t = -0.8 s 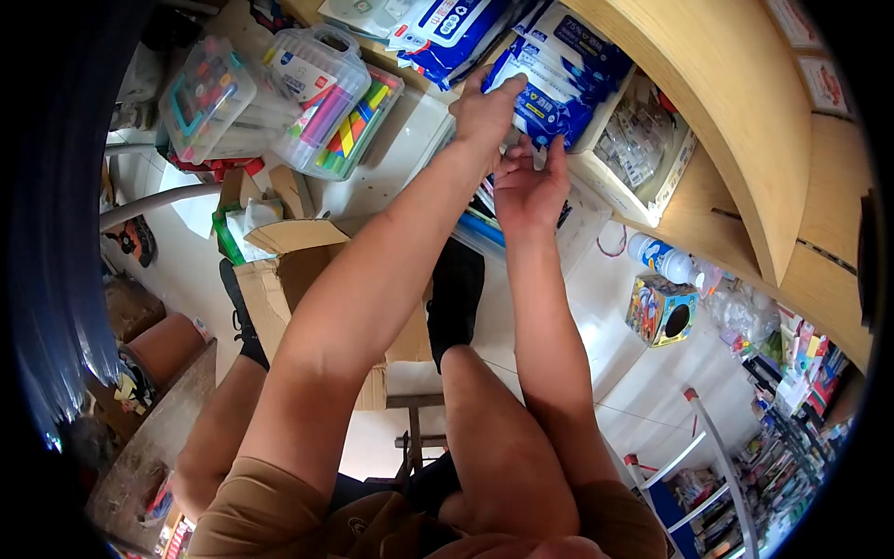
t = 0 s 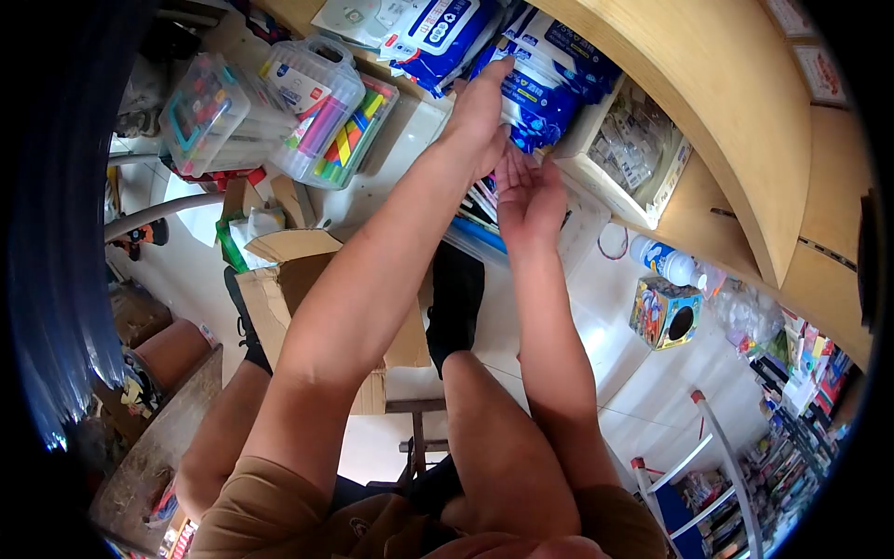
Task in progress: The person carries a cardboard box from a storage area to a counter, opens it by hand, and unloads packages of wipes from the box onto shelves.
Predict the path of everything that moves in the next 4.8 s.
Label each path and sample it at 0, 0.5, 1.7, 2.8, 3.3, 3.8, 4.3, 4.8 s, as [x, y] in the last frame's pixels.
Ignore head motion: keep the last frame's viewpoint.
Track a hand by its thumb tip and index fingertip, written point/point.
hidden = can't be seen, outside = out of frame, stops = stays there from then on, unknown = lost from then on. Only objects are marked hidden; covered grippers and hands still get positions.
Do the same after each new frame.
blue and white wipe packs: [532, 98] [529, 95] [507, 103] [507, 103] [507, 103] [507, 103] hidden hidden
blue and white wipe packs: hidden hidden [376, 331] [383, 319] [477, 249] [475, 252] [535, 97] [535, 94]
blue and white 75% alcohol wipe pack: hidden hidden hidden [350, 279] [413, 197] [413, 189] [421, 140] [466, 119]
left hand: [504, 60]/[517, 63] [495, 63]/[478, 70] [361, 340]/[372, 307] [343, 275]/[350, 247] [442, 230]/[451, 193] [438, 194]/[460, 200] [424, 113]/[448, 121] [467, 90]/[486, 100]
right hand: [554, 155]/[531, 144] [546, 157]/[535, 143] [370, 356]/[345, 327] [390, 310]/[409, 245] [504, 221]/[509, 195] [496, 238]/[500, 197] [556, 143]/[538, 137] [557, 147]/[538, 128]

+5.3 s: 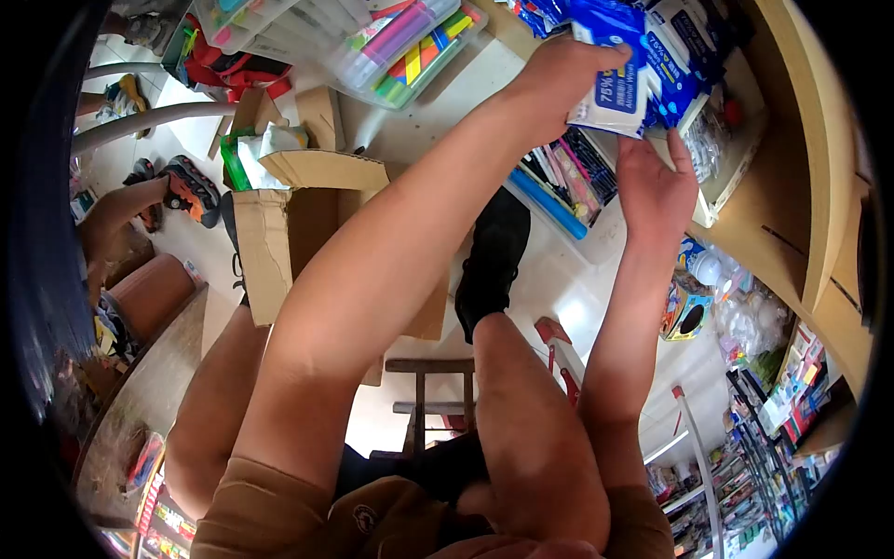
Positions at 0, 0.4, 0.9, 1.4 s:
blue and white 75% alcohol wipe pack: [610, 70] [605, 61] [586, 104] [620, 204]
left hand: [629, 53]/[631, 58] [627, 47]/[627, 53] [612, 94]/[606, 99] [645, 179]/[597, 181]
right hand: [675, 134]/[643, 106] [662, 141]/[647, 112] [641, 175]/[615, 151] [637, 201]/[639, 172]

